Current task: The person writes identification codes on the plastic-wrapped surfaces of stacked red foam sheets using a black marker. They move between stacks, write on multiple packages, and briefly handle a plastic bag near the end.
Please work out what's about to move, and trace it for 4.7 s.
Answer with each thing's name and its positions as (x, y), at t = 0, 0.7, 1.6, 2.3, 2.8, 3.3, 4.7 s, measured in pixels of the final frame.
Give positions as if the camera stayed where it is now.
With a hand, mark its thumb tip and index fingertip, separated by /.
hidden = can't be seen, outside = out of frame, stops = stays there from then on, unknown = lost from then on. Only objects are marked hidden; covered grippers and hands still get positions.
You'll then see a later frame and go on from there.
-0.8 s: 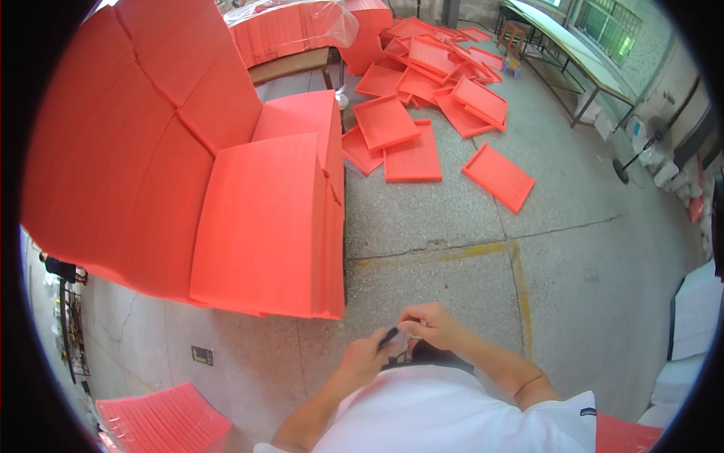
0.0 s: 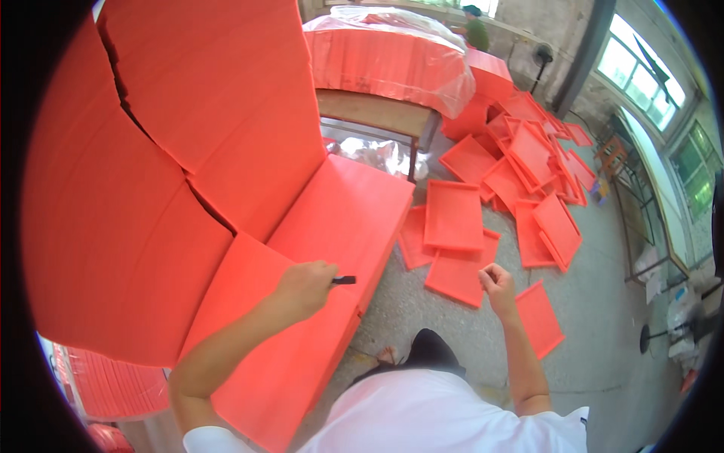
black marker: (343, 280) (340, 211) (336, 215) (336, 217) (340, 217) (342, 211) hidden
clear plastic bag: (377, 154) (377, 154) (380, 166) (377, 160) (359, 153) (356, 111) (407, 354)
left hand: (332, 282)/(326, 280) (338, 207)/(335, 210) (333, 216)/(328, 219) (334, 216)/(330, 221) (337, 213)/(333, 218) (338, 211)/(336, 210) (384, 384)/(379, 391)
right hand: (481, 271)/(481, 279) (393, 176)/(395, 175) (407, 181)/(410, 181) (392, 174)/(395, 173) (378, 161)/(381, 167) (416, 115)/(424, 120) (499, 379)/(483, 388)

